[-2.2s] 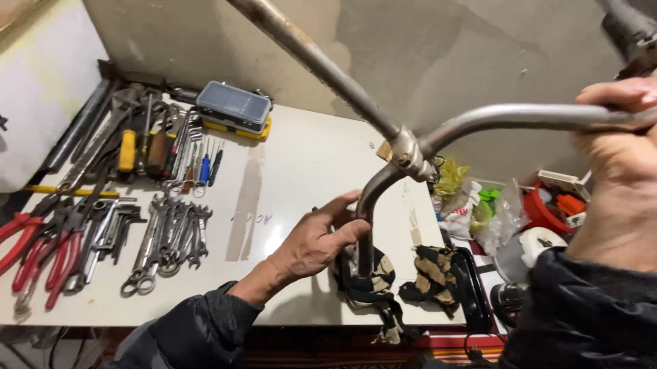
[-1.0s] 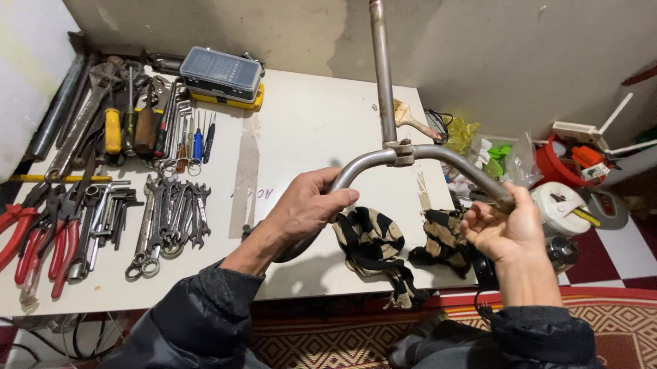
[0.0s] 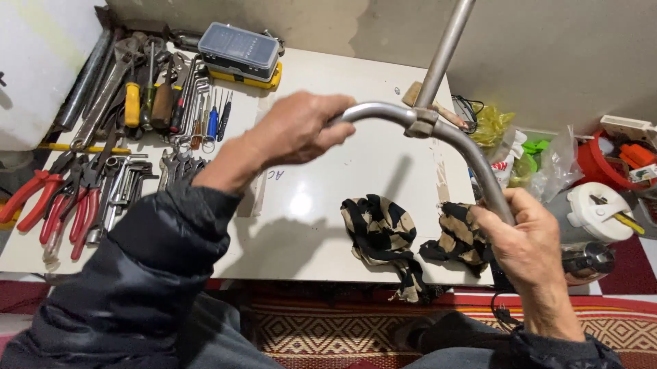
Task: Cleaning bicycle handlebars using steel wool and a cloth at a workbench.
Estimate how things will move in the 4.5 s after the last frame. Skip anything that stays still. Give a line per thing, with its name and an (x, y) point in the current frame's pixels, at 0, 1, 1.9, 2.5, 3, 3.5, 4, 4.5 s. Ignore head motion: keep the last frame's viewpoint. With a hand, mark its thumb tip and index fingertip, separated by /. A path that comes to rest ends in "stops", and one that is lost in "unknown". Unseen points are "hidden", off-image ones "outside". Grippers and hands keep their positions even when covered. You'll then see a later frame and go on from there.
metal bicycle handlebar with stem: (421, 122) (355, 126) (358, 135) (368, 164) (363, 173) (364, 176) (360, 177) (360, 182)
black and beige striped cloth: (382, 236) (382, 236) (375, 227) (412, 209) (384, 215) (381, 206) stops
dark black and brown rag: (459, 238) (459, 238) (459, 238) (459, 238) (459, 238) (457, 233) (420, 222) (539, 220)
left hand: (350, 126)/(350, 124) (357, 108)/(362, 129) (375, 128)/(379, 132) (385, 161)/(378, 163) (381, 166)/(371, 174) (381, 173)/(371, 179) (376, 177)/(363, 175) (376, 184)/(363, 177)
right hand: (478, 210)/(483, 208) (382, 230)/(386, 218) (376, 245)/(379, 228) (443, 197)/(437, 195) (391, 230)/(404, 204) (464, 237)/(471, 225) (437, 239)/(432, 220) (547, 225)/(561, 216)

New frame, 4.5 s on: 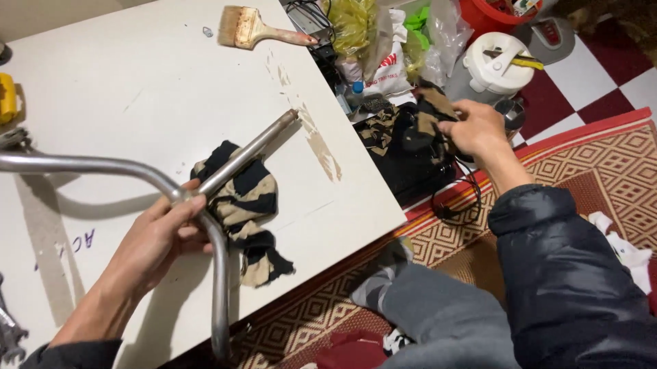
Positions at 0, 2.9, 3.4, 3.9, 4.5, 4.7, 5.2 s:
metal bicycle handlebar with stem: (189, 200) hidden hidden (194, 220) (166, 196) (140, 209) (95, 234)
black and beige striped cloth: (244, 205) (244, 205) (244, 205) (244, 205) (244, 205) (244, 205) (241, 187)
dark black and brown rag: (431, 123) (369, 173) stops
steel wool pad: (374, 104) (375, 104) (372, 108) (398, 92) (324, 87) (321, 148) (269, 217)
right hand: (440, 125)/(452, 107) (376, 112)/(381, 105) (372, 110)/(376, 109) (407, 96)/(408, 90) (322, 67)/(307, 54) (316, 125)/(307, 126) (260, 201)/(251, 193)

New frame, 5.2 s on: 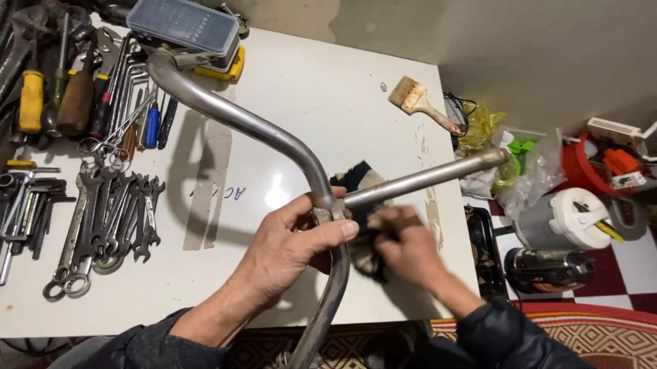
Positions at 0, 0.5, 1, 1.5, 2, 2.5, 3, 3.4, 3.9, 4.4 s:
metal bicycle handlebar with stem: (331, 210) (314, 201) (318, 202) (327, 215) (318, 213) (326, 203) (329, 199) (336, 205) (338, 211) (330, 227)
black and beige striped cloth: (364, 215) (459, 221) (503, 161) (412, 141) (376, 160) stops
steel wool pad: (372, 251) (400, 220) (433, 182) (475, 136) (458, 228) (436, 231) (450, 218) (430, 208) (398, 210) (381, 222)
left hand: (350, 226)/(349, 196) (336, 208)/(335, 194) (342, 212)/(341, 201) (350, 221)/(344, 225) (341, 219)/(327, 212) (351, 209)/(337, 207) (355, 204)/(338, 203) (364, 215)/(345, 212) (359, 202)/(343, 217) (355, 224)/(331, 243)
right hand: (382, 236)/(377, 225) (487, 229)/(492, 209) (537, 169)/(547, 151) (450, 131)/(463, 101) (437, 224)/(466, 198) (426, 243)/(444, 220) (440, 229)/(461, 207) (425, 216)/(440, 194) (391, 222)/(402, 198) (381, 238)/(388, 218)

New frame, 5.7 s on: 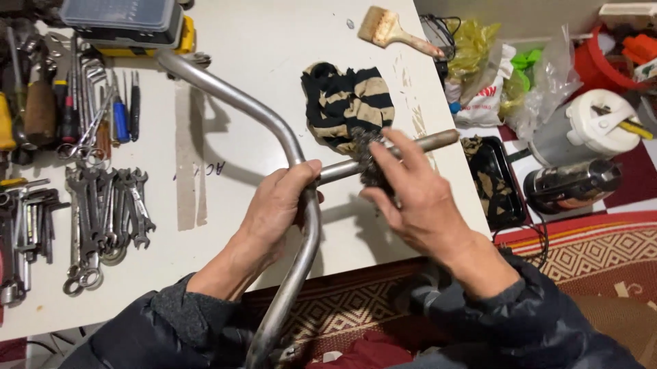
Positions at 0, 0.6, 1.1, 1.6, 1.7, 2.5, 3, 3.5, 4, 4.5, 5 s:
metal bicycle handlebar with stem: (304, 176) (325, 171) (353, 98) (314, 82) (285, 83) (322, 114) (315, 132) (301, 124) (314, 133) (262, 115) (237, 99)
steel wool pad: (372, 159) (375, 171) (395, 131) (392, 71) (434, 68) (525, 126) (366, 129) (525, 153) (363, 132) (601, 148) (497, 108)
left hand: (324, 166)/(316, 187) (346, 178)/(328, 181) (383, 95)/(360, 125) (354, 77)/(345, 74) (312, 46)/(312, 73) (359, 106)/(350, 95) (330, 138)/(337, 117) (309, 133)/(319, 109) (331, 161)/(339, 125) (245, 114)/(288, 101) (225, 111)/(238, 80)
right hand: (362, 190)/(370, 145) (363, 195)/(380, 166) (389, 121)/(404, 94) (388, 109)/(423, 61) (412, 97)/(464, 67) (482, 180)/(507, 151) (360, 174)/(378, 152) (510, 163)/(562, 173) (377, 153)/(398, 147) (550, 166)/(651, 154) (468, 141)/(494, 139)

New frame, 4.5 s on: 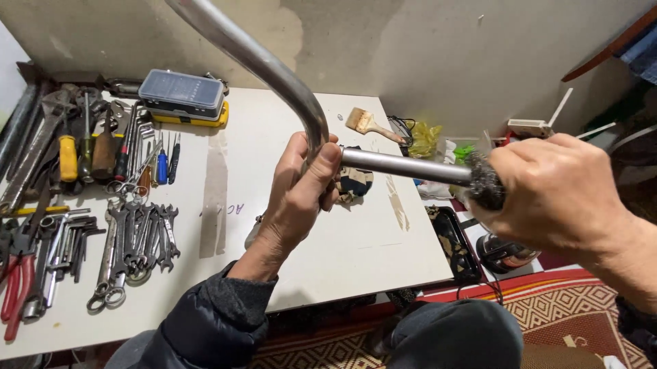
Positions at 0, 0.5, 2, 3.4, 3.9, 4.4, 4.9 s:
metal bicycle handlebar with stem: (319, 156) (302, 149) (279, 133) (277, 134) stops
steel wool pad: (486, 181) (438, 165) (411, 164) (430, 160) (436, 178) (445, 174) (438, 176)
left hand: (334, 146)/(337, 148) (323, 145)/(312, 137) (309, 134)/(296, 121) (301, 121)/(291, 135) (310, 128)/(300, 140) (304, 130)/(301, 133) (302, 131)/(295, 139)
right hand: (465, 191)/(506, 184) (425, 182)/(439, 182) (391, 181)/(412, 154) (409, 188)/(425, 146) (408, 199)/(428, 179) (424, 195)/(442, 198) (417, 199)/(438, 199)

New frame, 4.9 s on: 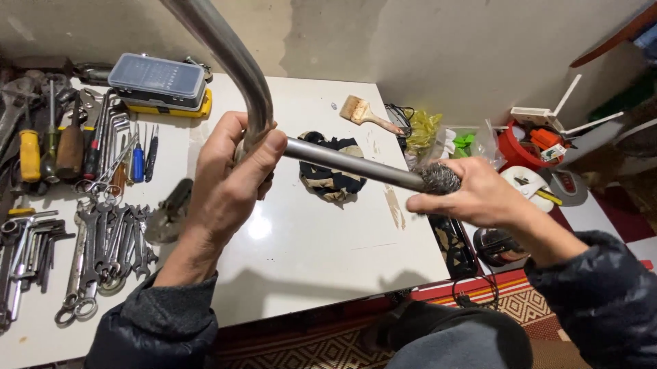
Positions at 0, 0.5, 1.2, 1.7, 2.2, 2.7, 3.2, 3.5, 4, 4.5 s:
metal bicycle handlebar with stem: (257, 141) (253, 135) (246, 143) (249, 138) (218, 124) (261, 137) (261, 138) (274, 143) (275, 142) (271, 139)
steel wool pad: (438, 180) (434, 172) (425, 177) (420, 181) (471, 144) (392, 165) (432, 177) (357, 159) (397, 178) (406, 173)
left hand: (280, 136)/(273, 144) (276, 127)/(266, 139) (273, 139)/(265, 142) (281, 148)/(287, 120) (236, 111)/(242, 110) (283, 136)/(275, 138) (289, 135)/(278, 135) (299, 137)/(290, 142) (301, 141)/(289, 144) (294, 132)/(285, 138)
right hand: (415, 206)/(438, 206) (401, 190)/(441, 182) (395, 200)/(425, 196) (383, 194)/(439, 184) (493, 143)/(453, 171) (363, 205)/(407, 163) (402, 213)/(433, 205) (331, 189)/(367, 160) (371, 209)/(399, 174) (379, 196)/(410, 181)

